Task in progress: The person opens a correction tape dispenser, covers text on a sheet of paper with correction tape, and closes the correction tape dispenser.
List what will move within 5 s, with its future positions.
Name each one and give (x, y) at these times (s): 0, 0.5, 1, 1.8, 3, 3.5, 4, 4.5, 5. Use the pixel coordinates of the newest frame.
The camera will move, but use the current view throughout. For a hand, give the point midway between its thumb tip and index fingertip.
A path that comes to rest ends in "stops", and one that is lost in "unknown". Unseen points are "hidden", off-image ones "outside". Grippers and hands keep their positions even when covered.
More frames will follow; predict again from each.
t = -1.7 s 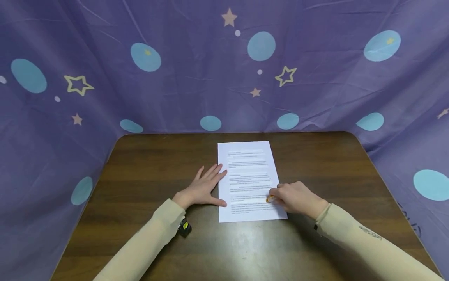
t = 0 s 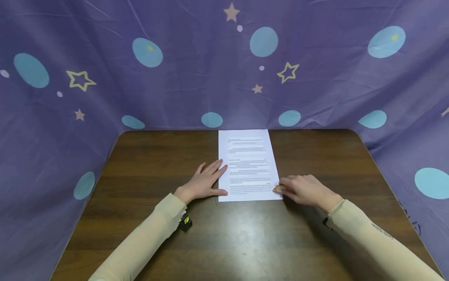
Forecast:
orange and clear correction tape dispenser: (279, 188) (275, 185) (271, 182) (276, 182) (238, 182) (233, 182) (238, 181) (246, 182) (252, 182)
right hand: (277, 191) (274, 187) (269, 185) (275, 184) (236, 183) (232, 183) (237, 183) (246, 184) (251, 183)

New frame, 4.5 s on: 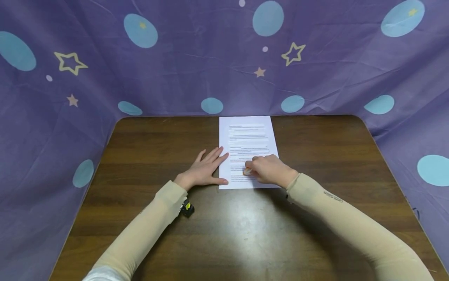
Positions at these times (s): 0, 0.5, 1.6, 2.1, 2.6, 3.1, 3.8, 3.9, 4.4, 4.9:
orange and clear correction tape dispenser: (248, 171) (253, 171) (260, 173) (265, 171) (264, 175) (265, 176) (277, 175) (278, 175) (277, 174) (253, 175)
right hand: (248, 173) (253, 173) (259, 175) (261, 175) (260, 179) (264, 179) (275, 177) (276, 178) (274, 177) (250, 177)

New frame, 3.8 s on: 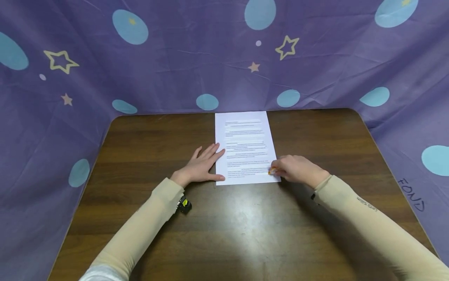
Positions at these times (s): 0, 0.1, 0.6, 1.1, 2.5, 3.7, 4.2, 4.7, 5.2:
orange and clear correction tape dispenser: (272, 170) (274, 170) (273, 169) (248, 171) (233, 174) (251, 175) (253, 175) (261, 179) (267, 176)
right hand: (270, 173) (271, 173) (269, 172) (246, 174) (233, 176) (250, 177) (252, 178) (257, 181) (261, 180)

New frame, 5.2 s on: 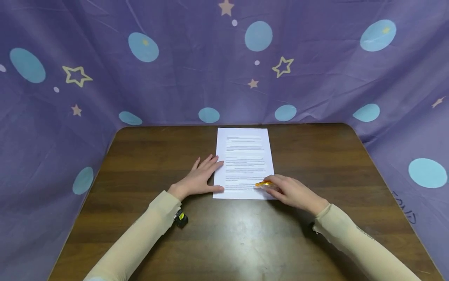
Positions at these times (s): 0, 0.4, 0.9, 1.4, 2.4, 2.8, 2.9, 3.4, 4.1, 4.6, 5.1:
orange and clear correction tape dispenser: (265, 184) (256, 180) (249, 179) (250, 179) (252, 182) (258, 179) (262, 175) (293, 153) (316, 139) stops
left hand: (218, 176) (228, 181) (240, 185) (239, 185) (238, 184) (233, 182) (230, 181) (219, 175) (218, 179) (218, 179) unknown
right hand: (260, 188) (251, 183) (243, 180) (244, 181) (248, 186) (254, 180) (258, 177) (287, 155) (311, 141) (311, 142) unknown

